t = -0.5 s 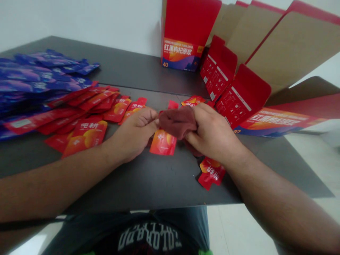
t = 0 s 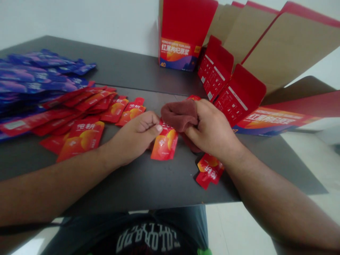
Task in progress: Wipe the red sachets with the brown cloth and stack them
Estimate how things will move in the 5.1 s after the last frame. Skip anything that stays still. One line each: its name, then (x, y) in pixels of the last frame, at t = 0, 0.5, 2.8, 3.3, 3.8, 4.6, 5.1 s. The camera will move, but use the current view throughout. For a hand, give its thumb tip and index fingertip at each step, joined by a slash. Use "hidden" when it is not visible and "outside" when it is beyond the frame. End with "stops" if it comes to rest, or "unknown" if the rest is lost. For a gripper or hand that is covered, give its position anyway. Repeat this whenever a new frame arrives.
brown cloth: (180, 117) (170, 128) (158, 151) (185, 126) (186, 127) (185, 116) (171, 133)
red sachet: (166, 138) hidden (162, 121) (144, 125) (153, 129) (166, 135) (162, 133)
right hand: (185, 126)/(183, 121) (180, 133)/(176, 127) (172, 146)/(166, 141) (177, 127)/(174, 116) (176, 130)/(174, 124) (187, 123)/(185, 117) (182, 137)/(178, 134)

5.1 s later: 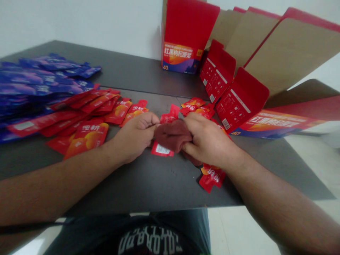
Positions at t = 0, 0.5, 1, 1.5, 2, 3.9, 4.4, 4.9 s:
brown cloth: (173, 135) (166, 152) (168, 146) (172, 137) (180, 123) (183, 120) (179, 124) (175, 130)
red sachet: (165, 135) (168, 125) (168, 123) (166, 123) (166, 137) (166, 136) (164, 139) (164, 140)
right hand: (184, 139)/(181, 136) (179, 149)/(174, 147) (182, 143)/(178, 140) (183, 140)/(180, 135) (186, 133)/(184, 128) (188, 128)/(186, 122) (187, 130)/(184, 125) (184, 136)/(181, 131)

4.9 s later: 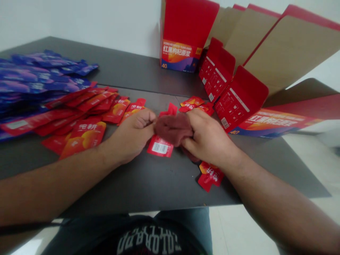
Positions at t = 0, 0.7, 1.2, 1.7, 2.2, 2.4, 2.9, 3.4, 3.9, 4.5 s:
brown cloth: (174, 129) (177, 124) (175, 126) (181, 120) (181, 119) (161, 155) (180, 121) (168, 132) (161, 151) (160, 153)
red sachet: (163, 139) (164, 137) (163, 139) (165, 136) (165, 139) (163, 126) (124, 93) (147, 113) (134, 99) (134, 99)
left hand: (163, 126)/(158, 128) (162, 126)/(156, 127) (163, 125)/(155, 126) (163, 126)/(155, 128) (163, 126)/(157, 129) (158, 122)/(155, 126) (121, 87)/(118, 91) (144, 113)/(140, 113) (184, 104)/(182, 101) (181, 106)/(179, 108)
right hand: (183, 135)/(180, 130) (184, 133)/(181, 127) (183, 134)/(180, 128) (185, 131)/(182, 124) (184, 129)/(181, 122) (176, 148)/(171, 144) (184, 127)/(181, 118) (178, 138)/(176, 131) (172, 154)/(170, 146) (172, 155)/(170, 148)

